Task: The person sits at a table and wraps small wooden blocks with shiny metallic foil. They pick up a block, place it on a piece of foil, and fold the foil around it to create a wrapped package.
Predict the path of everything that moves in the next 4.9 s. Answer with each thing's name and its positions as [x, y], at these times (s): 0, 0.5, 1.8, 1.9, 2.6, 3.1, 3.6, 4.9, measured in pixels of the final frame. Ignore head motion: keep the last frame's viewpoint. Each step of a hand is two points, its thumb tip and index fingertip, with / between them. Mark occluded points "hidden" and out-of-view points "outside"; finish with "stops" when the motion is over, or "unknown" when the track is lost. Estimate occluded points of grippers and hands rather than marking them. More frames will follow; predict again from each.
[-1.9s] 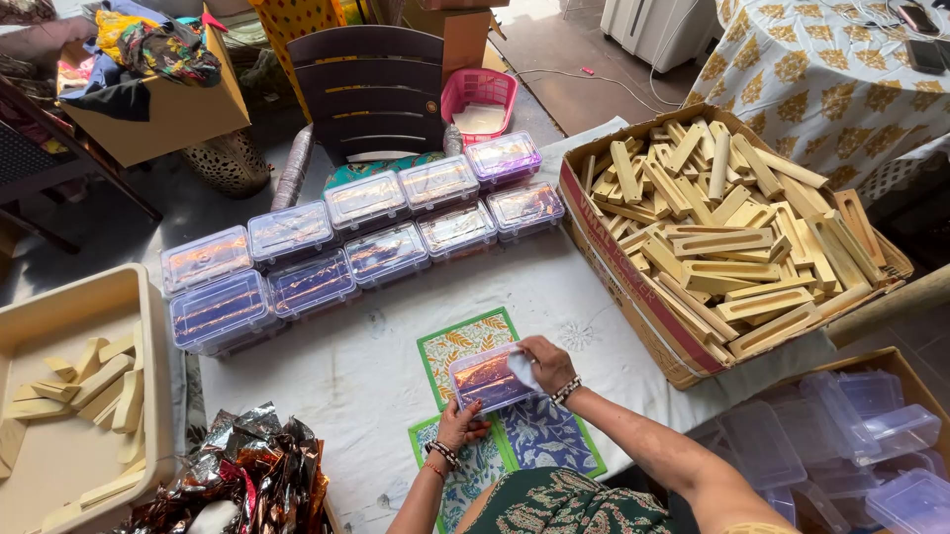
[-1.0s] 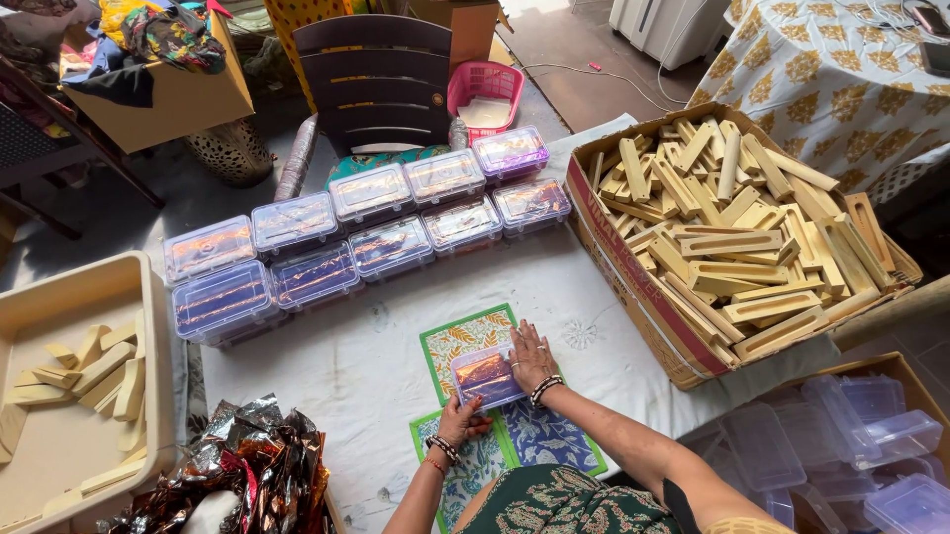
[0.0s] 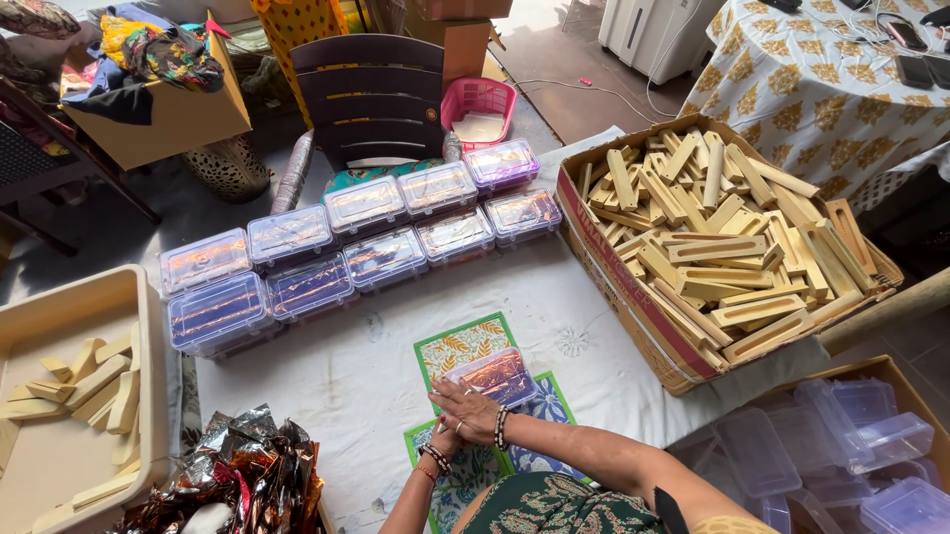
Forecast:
clear purple plastic box with copper foil inside: [494, 381] [478, 389] [494, 381] [493, 382] [496, 384] [489, 386] [498, 386] [395, 315]
small white wiping cloth: [496, 383] [477, 380] [465, 404] [464, 406] [463, 411] hidden hidden hidden
left hand: [483, 420]/[484, 399] [478, 411]/[471, 399] [461, 395]/[471, 400] [452, 394]/[470, 395] [452, 393]/[481, 409] [474, 404]/[473, 403] [453, 391]/[475, 401] [376, 344]/[363, 337]
right hand: [443, 417]/[429, 388] [471, 371]/[461, 346] [462, 400]/[451, 374] [475, 411]/[461, 385] [465, 402]/[454, 372] [522, 376]/[519, 346] [470, 426]/[459, 393] [567, 396]/[559, 374]

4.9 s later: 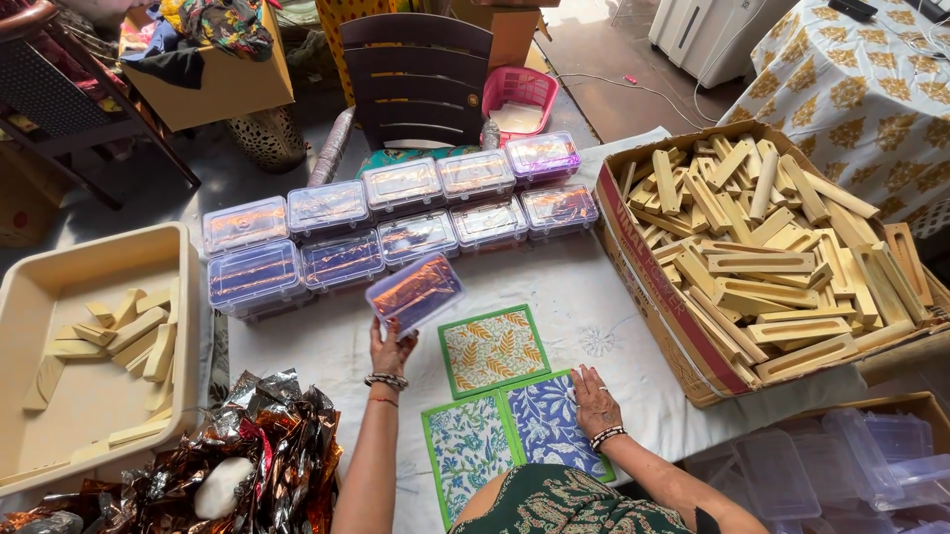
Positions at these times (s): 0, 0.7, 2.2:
clear purple plastic box with copper foil inside: [416, 292] [350, 253] [339, 247]
left hand: [394, 319]/[381, 311] [337, 275]/[313, 293] [502, 407]/[484, 373]

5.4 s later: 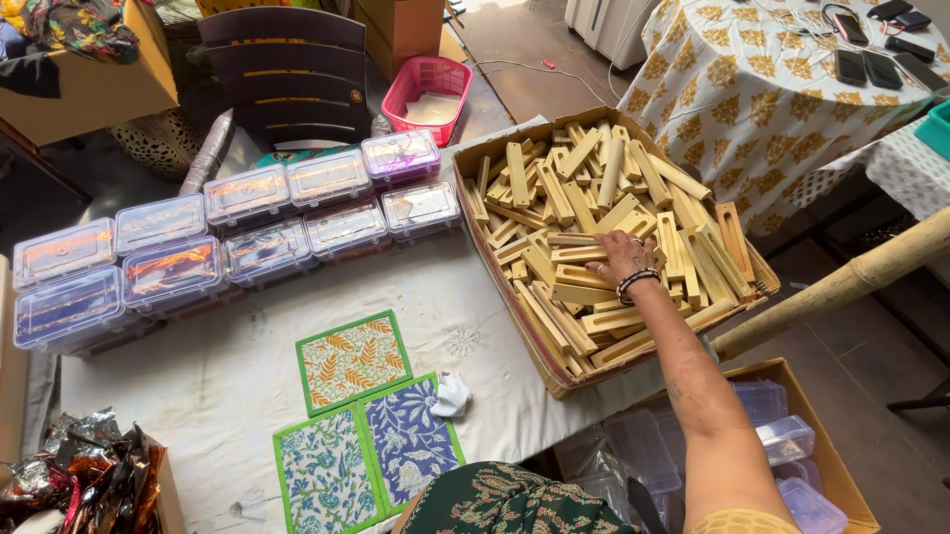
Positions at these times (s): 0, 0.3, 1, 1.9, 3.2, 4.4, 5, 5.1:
small white wiping cloth: [450, 395] [450, 395] [450, 395] hidden [338, 384] [296, 429] [341, 382] [344, 394]
grooved pale wooden block: hidden hidden [377, 377] [368, 398] [332, 381] [310, 433] [329, 394] [340, 408]
grooved pale wooden block: hidden hidden [382, 368] [357, 387] stops
right hand: [589, 268]/[598, 235] [597, 258]/[601, 232] [402, 373]/[409, 362] [441, 415]/[430, 397] [320, 393]/[332, 375] [280, 423]/[300, 405] [323, 387]/[329, 382] [331, 404]/[336, 401]

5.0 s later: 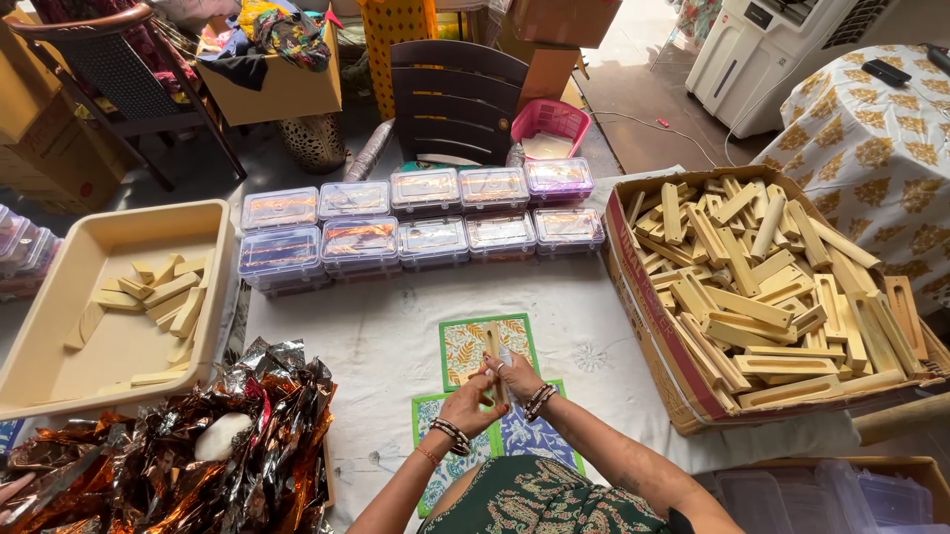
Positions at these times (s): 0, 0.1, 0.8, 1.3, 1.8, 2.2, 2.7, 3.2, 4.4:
small white wiping cloth: [505, 357] [504, 369] [511, 359] [516, 352] [515, 370] [513, 384] [480, 391] [518, 347] [505, 357]
grooved pale wooden block: [496, 365] [498, 381] [482, 367] [480, 390] [443, 379] [434, 382] stops
grooved pale wooden block: [482, 373] [482, 373] [482, 373] [482, 373] [490, 385] [492, 390] [511, 362] [492, 368] [486, 373]
left hand: [503, 408]/[492, 375] [490, 400]/[481, 361] [485, 402]/[477, 382] [484, 428]/[479, 398] [453, 404]/[430, 373] [472, 401]/[473, 375] [491, 393]/[492, 401] [477, 376]/[487, 383] [484, 391]/[478, 395]
right hand: [487, 359]/[485, 357] [489, 376]/[488, 376] [500, 359]/[505, 340] [506, 345]/[523, 354] [524, 380]/[514, 369] [514, 392]/[510, 379] [475, 390]/[471, 365] [521, 323]/[509, 342] [496, 361]/[504, 345]

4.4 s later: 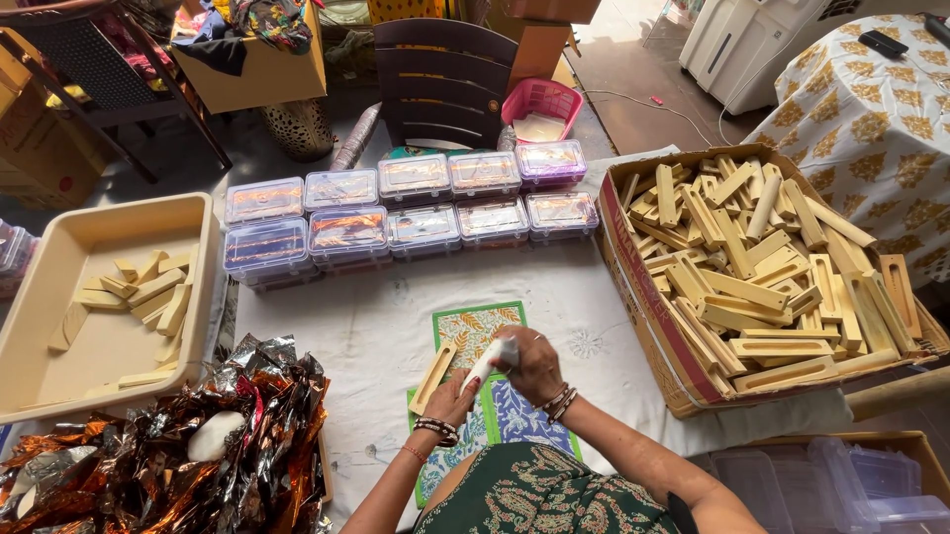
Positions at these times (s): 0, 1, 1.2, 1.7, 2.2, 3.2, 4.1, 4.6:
small white wiping cloth: [502, 353] [532, 376] [537, 371] [521, 364] [504, 356] [532, 358] [516, 347] [501, 377]
grooved pale wooden block: [432, 377] [438, 366] [451, 371] [488, 386] [492, 356] [490, 386] [492, 338] [498, 346]
grooved pale wooden block: [482, 366] [452, 370] [457, 375] [495, 396] [497, 365] [489, 379] [485, 339] [491, 349]
left hand: [481, 385]/[475, 389] [445, 396]/[423, 380] [447, 401]/[431, 385] [501, 412]/[490, 394] [506, 395]/[482, 359] [471, 412]/[469, 388] [498, 377]/[479, 347] [489, 383]/[494, 336]
right hand: [492, 357]/[500, 340] [540, 389]/[528, 372] [549, 377]/[536, 361] [499, 367]/[503, 366] [500, 341]/[505, 335] [517, 387]/[521, 375] [520, 319]/[506, 324] [495, 395]/[502, 378]

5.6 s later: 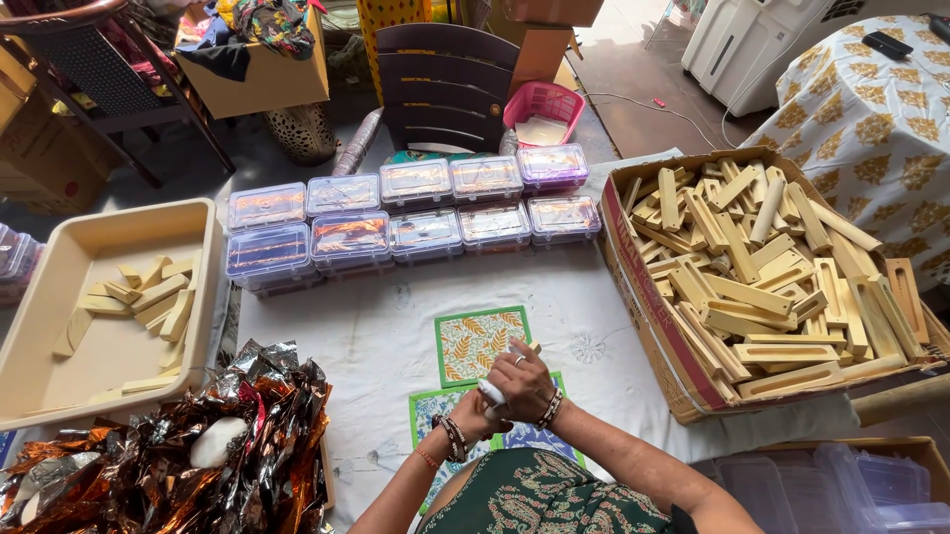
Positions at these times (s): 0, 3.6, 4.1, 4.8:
small white wiping cloth: [491, 393] [601, 383] stops
grooved pale wooden block: [514, 371] [577, 354] [515, 377] [483, 411]
grooved pale wooden block: [508, 377] [584, 355] [514, 384] [482, 404]
left hand: [511, 425]/[505, 407] outside/[523, 532] [488, 392]/[481, 359] [472, 424]/[468, 398]
right hand: [478, 385]/[491, 378] [558, 370]/[568, 366] [505, 393]/[516, 381] [497, 417]/[489, 390]

